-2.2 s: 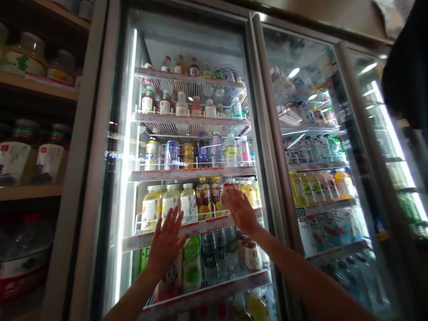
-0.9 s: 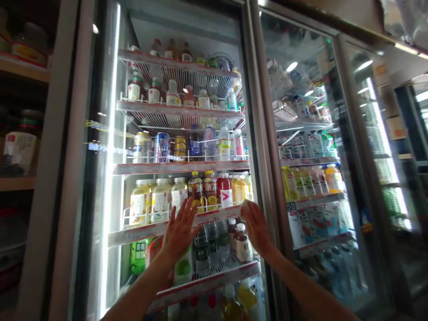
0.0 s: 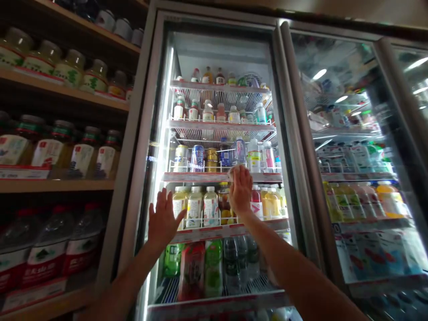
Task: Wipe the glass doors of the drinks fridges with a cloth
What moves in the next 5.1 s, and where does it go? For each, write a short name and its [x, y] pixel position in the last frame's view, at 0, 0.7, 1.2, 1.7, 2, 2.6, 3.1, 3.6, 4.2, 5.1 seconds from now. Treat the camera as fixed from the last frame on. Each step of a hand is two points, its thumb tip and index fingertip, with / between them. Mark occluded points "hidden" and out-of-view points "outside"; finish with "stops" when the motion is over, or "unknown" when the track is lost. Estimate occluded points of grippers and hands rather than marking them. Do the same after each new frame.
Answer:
small white cloth: [237, 172] [164, 173] [227, 189] [277, 191] [287, 229] [276, 215] [277, 234] [278, 243] [262, 238] [235, 231]
left hand: [183, 208]/[171, 191] [140, 218]/[140, 200] [175, 225]/[174, 206] [227, 228]/[228, 209] [236, 238]/[234, 218] [234, 264]/[234, 243] [232, 265]/[233, 244] [231, 266]/[232, 245] [221, 268]/[221, 246] [244, 245]/[244, 227]
right hand: [229, 188]/[227, 172] [166, 190]/[156, 179] [227, 210]/[219, 196] [281, 205]/[273, 192] [294, 236]/[284, 222] [282, 237]/[274, 222] [284, 246]/[275, 229] [288, 253]/[277, 236] [272, 247]/[259, 232] [250, 252]/[249, 231]

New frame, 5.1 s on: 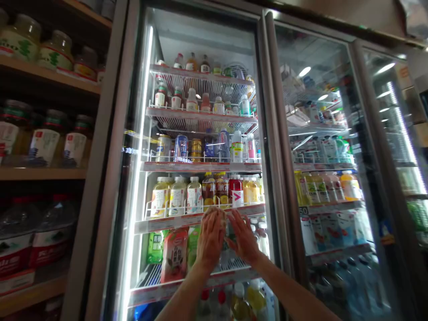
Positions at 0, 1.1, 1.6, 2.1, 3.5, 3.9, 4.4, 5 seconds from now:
small white cloth: [214, 216] hidden [139, 179] [143, 155] [258, 159] [262, 166] [258, 190] [235, 224]
left hand: [222, 228]/[223, 212] [168, 237]/[179, 228] [154, 193]/[154, 180] [162, 167]/[161, 154] [175, 197]/[165, 176] [175, 196]/[164, 177] [186, 216]/[179, 194] [185, 247]/[186, 225]
right hand: [229, 234]/[227, 215] [242, 232]/[234, 216] [244, 215]/[237, 200] [243, 214]/[239, 199] [251, 167]/[247, 155] [252, 176]/[246, 164] [261, 203]/[253, 192] [241, 229]/[229, 221]

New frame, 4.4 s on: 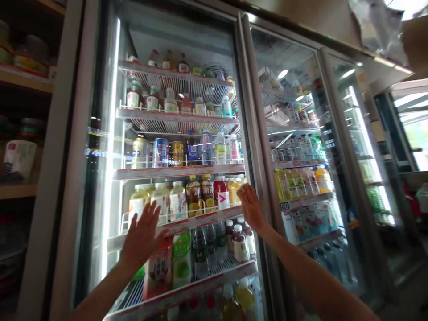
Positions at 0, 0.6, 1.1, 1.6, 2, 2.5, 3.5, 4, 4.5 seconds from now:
small white cloth: [242, 192] [220, 228] [193, 216] [201, 206] [238, 195] [246, 205] [123, 255] [108, 304] [210, 225]
left hand: [166, 227]/[158, 204] [167, 260]/[167, 237] [138, 270]/[137, 248] [119, 279]/[117, 253] [154, 266]/[152, 240] [166, 269]/[167, 243] [83, 304]/[81, 273] [72, 314]/[72, 280] [154, 276]/[154, 249]
right hand: [245, 204]/[237, 194] [227, 232]/[215, 225] [199, 230]/[185, 223] [206, 222]/[194, 216] [243, 207]/[233, 198] [249, 222]/[241, 208] [132, 264]/[116, 257] [117, 309]/[102, 303] [217, 237]/[205, 229]

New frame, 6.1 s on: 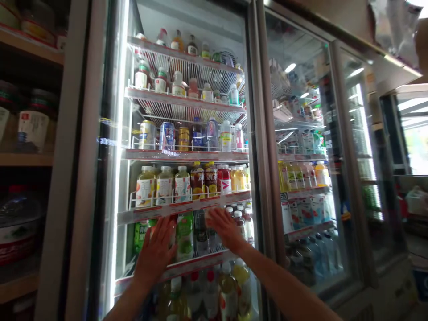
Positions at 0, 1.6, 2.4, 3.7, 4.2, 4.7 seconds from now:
small white cloth: [211, 217] hidden [148, 216] hidden [122, 135] [175, 139]
right hand: [217, 225]/[205, 219] [237, 213]/[233, 197] [237, 214]/[233, 198] [234, 189]/[229, 176] [230, 176]/[225, 165] [233, 175]/[228, 164]

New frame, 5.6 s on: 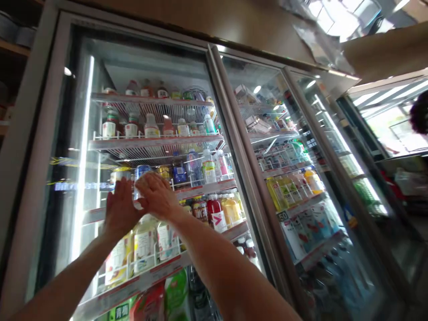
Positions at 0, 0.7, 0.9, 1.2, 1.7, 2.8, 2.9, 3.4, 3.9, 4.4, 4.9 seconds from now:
small white cloth: [141, 191] [221, 166] [206, 171] [228, 171] [173, 206] [148, 214] [153, 192] [37, 311] [147, 238] [198, 212] [245, 239]
left hand: [147, 198]/[133, 180] [145, 203]/[125, 186] [145, 204]/[128, 188] [155, 218]/[142, 199] [146, 233]/[132, 210] [95, 281]/[80, 256] [80, 293]/[67, 266] outside/[5, 304] [103, 307]/[97, 274] [176, 272]/[170, 245] [212, 283]/[210, 257]
right hand: [139, 197]/[135, 184] [217, 175]/[210, 164] [213, 184]/[205, 172] [218, 186]/[213, 172] [192, 211]/[180, 199] [154, 230]/[136, 218] [148, 224]/[135, 210] [60, 308]/[29, 311] [159, 253]/[140, 247] [204, 242]/[191, 234] [249, 251]/[237, 239]

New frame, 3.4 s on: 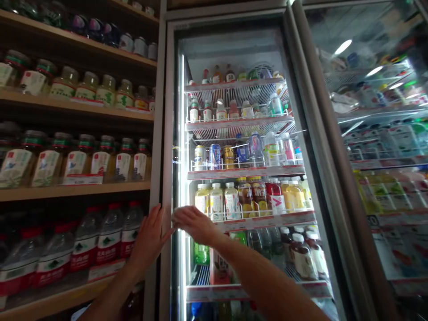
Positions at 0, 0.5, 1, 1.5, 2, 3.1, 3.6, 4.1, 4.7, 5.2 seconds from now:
small white cloth: [178, 217] [226, 196] [265, 187] [314, 223] [284, 251] [202, 250] [186, 256] [231, 251] [279, 237] [324, 247]
left hand: [172, 228]/[164, 208] [204, 229]/[199, 209] [247, 227]/[243, 206] [276, 247]/[274, 227] [266, 263]/[264, 241] [188, 270]/[184, 248] [177, 295]/[173, 269] [211, 283]/[208, 258] [263, 284]/[261, 259] [287, 288]/[284, 263]
right hand: [186, 220]/[175, 215] [234, 209]/[222, 201] [270, 213]/[259, 203] [318, 236]/[304, 220] [296, 253]/[279, 242] [211, 257]/[196, 249] [194, 279]/[181, 267] [242, 272]/[227, 259] [291, 265]/[276, 251] [334, 271]/[322, 251]

